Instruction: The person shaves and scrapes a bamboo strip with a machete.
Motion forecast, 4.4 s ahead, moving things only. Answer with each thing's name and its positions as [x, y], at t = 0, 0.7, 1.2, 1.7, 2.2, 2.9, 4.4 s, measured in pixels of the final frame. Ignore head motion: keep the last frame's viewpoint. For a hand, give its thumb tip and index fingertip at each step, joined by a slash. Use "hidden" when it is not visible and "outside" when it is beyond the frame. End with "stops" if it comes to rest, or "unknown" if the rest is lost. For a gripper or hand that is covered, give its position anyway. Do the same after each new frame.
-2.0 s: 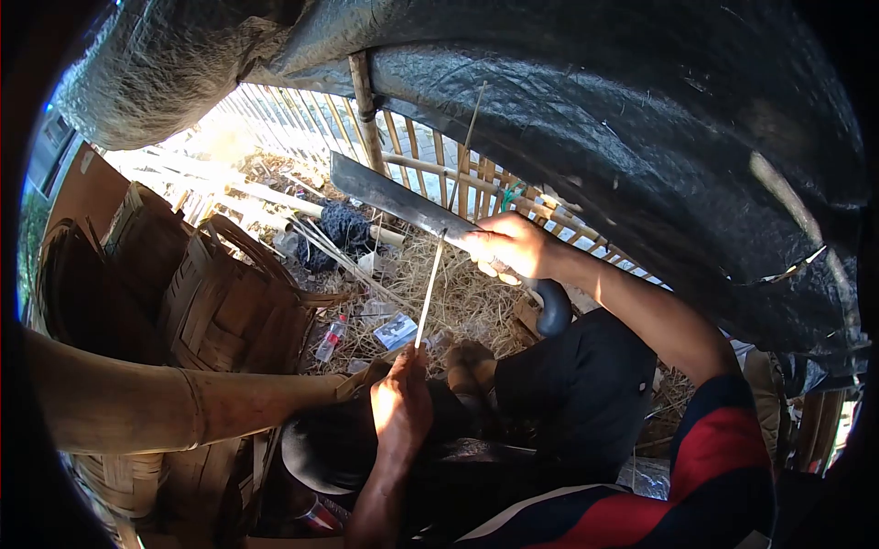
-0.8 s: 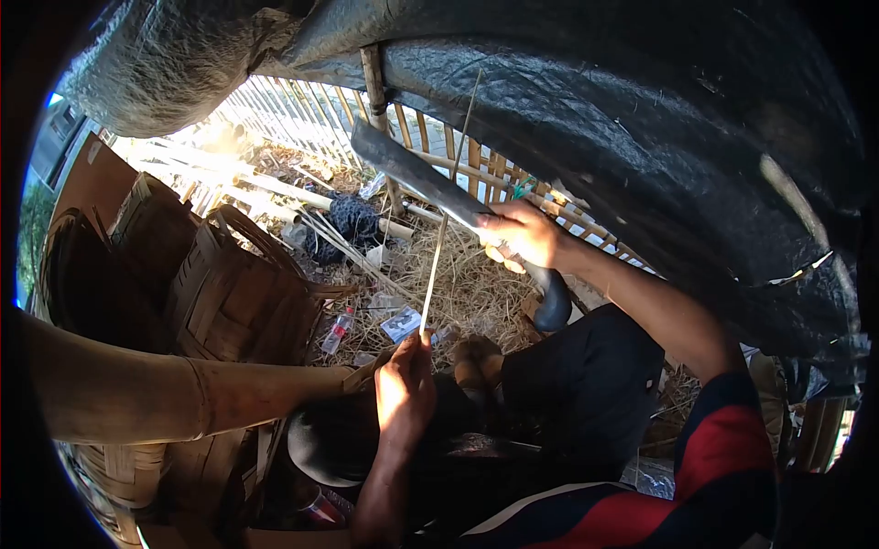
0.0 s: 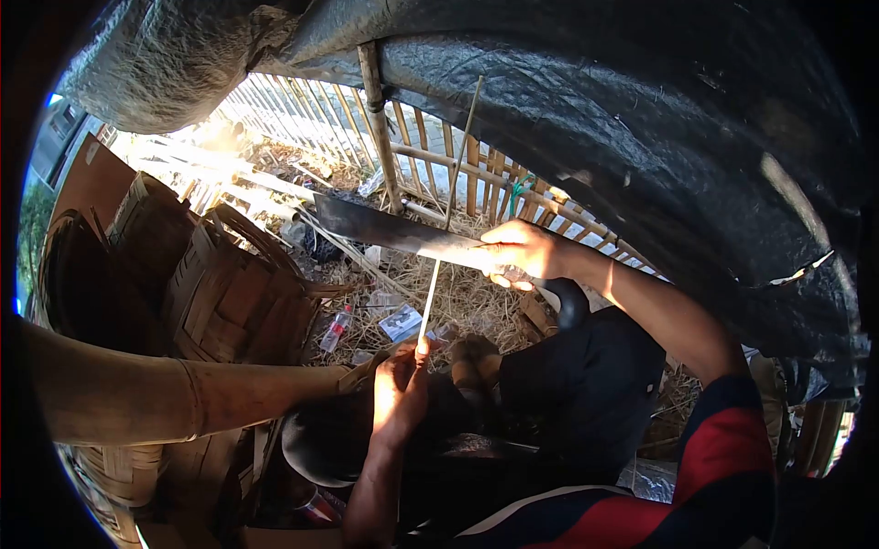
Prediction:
machete with black curved handle: [437, 244] [448, 219] [456, 197] [445, 219] [440, 227] [424, 246] [500, 264]
long thin bamboo strip: [445, 231] [437, 236] [442, 230] [441, 237] [444, 233] [433, 241] [317, 140]
left hand: [427, 345]/[436, 350] [420, 349]/[432, 355] [422, 347]/[432, 350] [418, 349]/[420, 349] [423, 348]/[426, 347] [419, 345]/[428, 345] [417, 352]/[428, 326]
right hand: [480, 254]/[490, 272] [487, 232]/[492, 253] [486, 212]/[492, 237] [484, 233]/[489, 252] [478, 240]/[487, 264] [460, 256]/[468, 278] [498, 348]/[468, 302]

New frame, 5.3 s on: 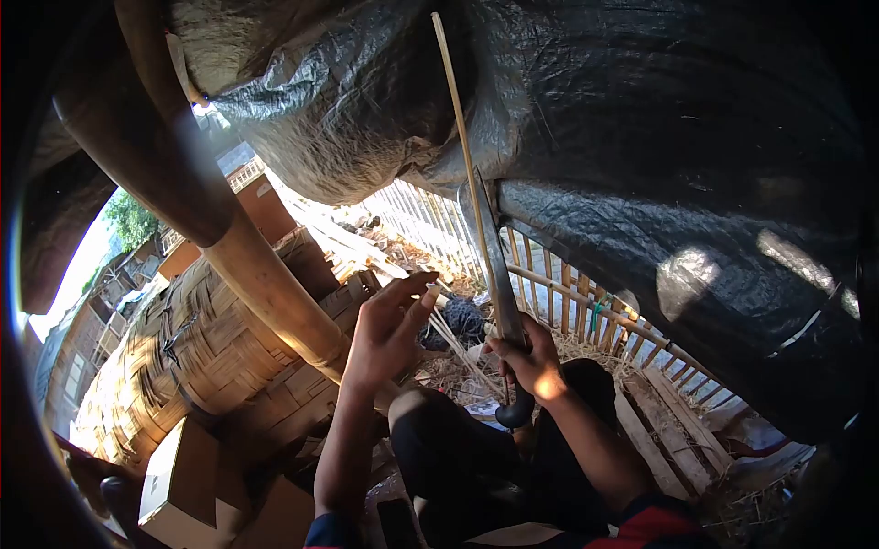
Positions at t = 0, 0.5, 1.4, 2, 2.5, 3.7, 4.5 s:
machete with black curved handle: [503, 295] [499, 307] [482, 312] [474, 312] [462, 315] [455, 344] [443, 380]
long thin bamboo strip: [477, 213] [488, 230] [483, 252] [437, 247] [505, 284] [404, 351] [479, 308]
left hand: [434, 301]/[432, 278] [498, 261]/[490, 252] [489, 253]/[489, 258] [408, 192]/[428, 190] [403, 367]/[411, 349] [383, 345]/[393, 334] [456, 390]/[471, 393]
right hand: [492, 341]/[495, 321] [503, 360]/[503, 342] [495, 360]/[491, 340] [483, 356]/[484, 343] [472, 357]/[469, 332] [467, 374]/[469, 342] [484, 372]/[481, 348]

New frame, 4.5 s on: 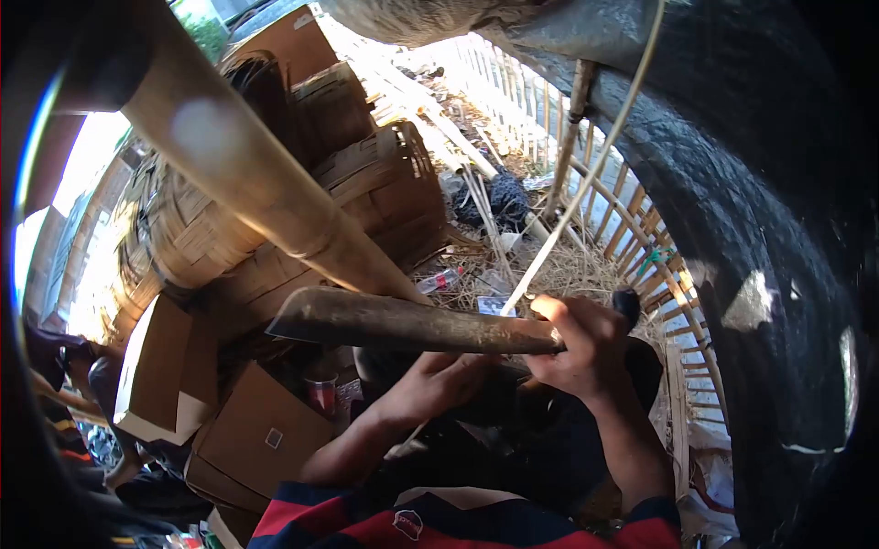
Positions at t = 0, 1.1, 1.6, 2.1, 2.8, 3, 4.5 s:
machete with black curved handle: [467, 332] [465, 342] [462, 348] [456, 354] [456, 361] [452, 351] [447, 338]
long thin bamboo strip: [556, 236] [535, 302] [531, 307] [568, 272] [550, 279] [550, 264] [534, 249]
left hand: [479, 347]/[498, 354] [365, 547]/[396, 457] unknown
right hand: [528, 335]/[540, 306] [496, 352]/[515, 326] [499, 354]/[514, 329] [495, 367]/[513, 333] [502, 359]/[516, 341] [503, 345]/[515, 330] [485, 346]/[501, 309]

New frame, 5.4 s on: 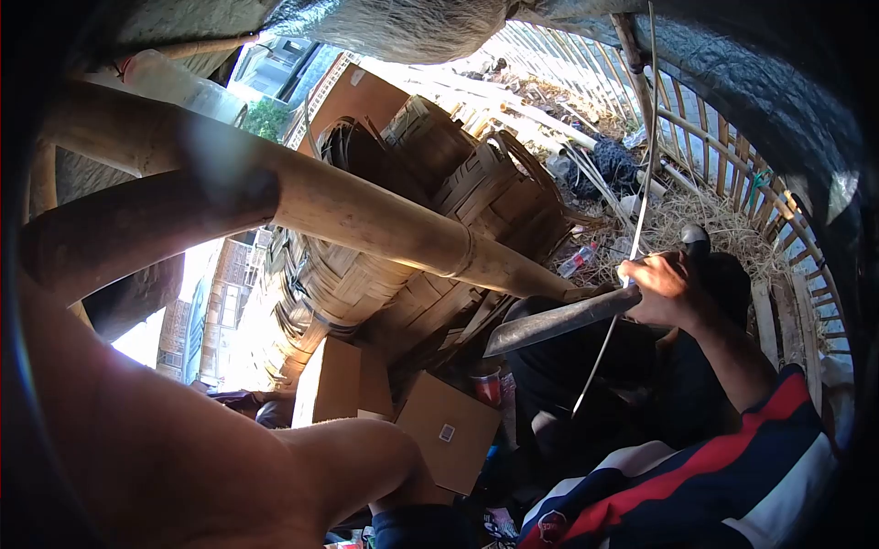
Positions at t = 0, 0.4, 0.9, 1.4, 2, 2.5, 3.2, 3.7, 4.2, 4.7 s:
long thin bamboo strip: [640, 226] [642, 220] [644, 214] [645, 212] [648, 214] stops
right hand: [622, 295]/[635, 278] [624, 294]/[633, 275] [628, 292]/[633, 277] [631, 297]/[630, 275] [630, 299]/[635, 279] [636, 297]/[635, 275] [632, 297]/[637, 277] [635, 297]/[638, 277] [639, 304]/[642, 284] [638, 304]/[641, 282]

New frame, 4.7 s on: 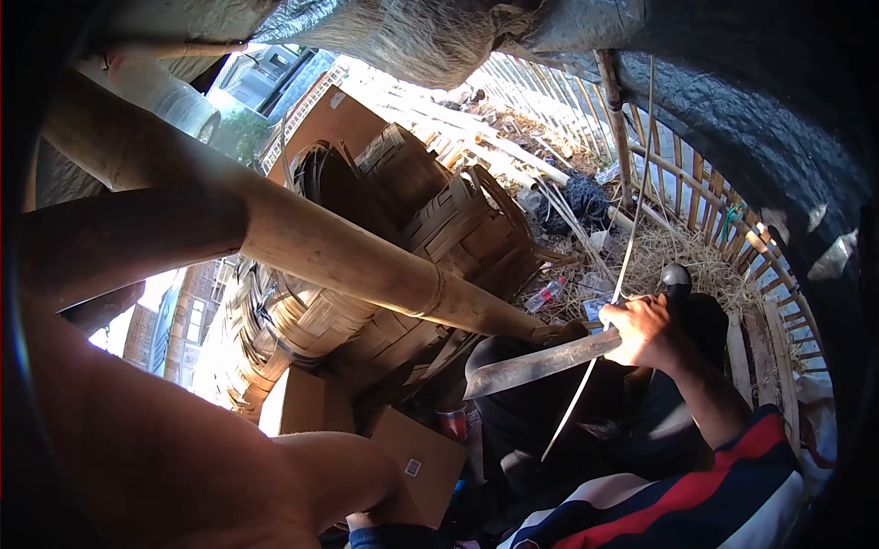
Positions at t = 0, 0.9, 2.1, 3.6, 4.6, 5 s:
machete with black curved handle: [567, 355] [570, 358] [581, 351] [600, 324] [612, 269] [601, 282]
long thin bamboo strip: [626, 261] [628, 260] [644, 277] [628, 268] [644, 238] [636, 241]
left hand: [203, 504]/[86, 401] [154, 480]/[61, 395] [294, 453]/[242, 412] [608, 331]/[614, 338] [620, 336]/[624, 344] [612, 337]/[615, 351]
right hand: [611, 345]/[613, 324] [604, 359]/[608, 330] [624, 348]/[627, 327] [631, 323]/[630, 284] [662, 279]/[673, 264] [650, 282]/[657, 266]

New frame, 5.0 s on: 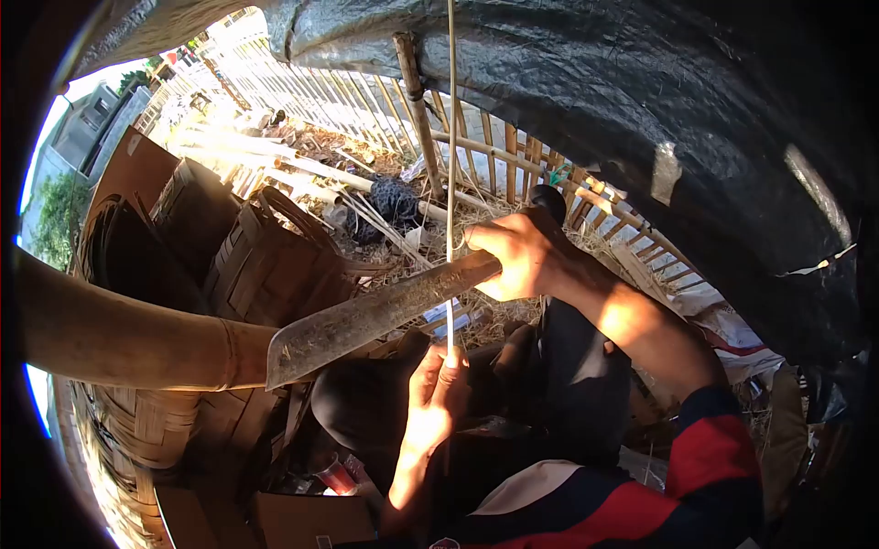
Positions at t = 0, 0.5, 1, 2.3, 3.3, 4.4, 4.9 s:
machete with black curved handle: [419, 294] [427, 288] [466, 165] [468, 190] [467, 228] [513, 134] [447, 183]
long thin bamboo strip: [450, 233] [441, 249] [438, 267] [465, 279] [461, 281] [499, 277] [478, 283]
left hand: [454, 353]/[464, 366] [447, 367]/[455, 380] [445, 407]/[452, 416] [470, 396]/[476, 406] [463, 405]/[471, 416] [477, 424]/[480, 433] [469, 342]/[482, 354]
right hand: [481, 275]/[485, 255] [490, 269]/[482, 243] [513, 202]/[521, 182] [512, 208]/[522, 200] [515, 219]/[528, 208] [510, 201]/[521, 218] [477, 246]/[494, 263]

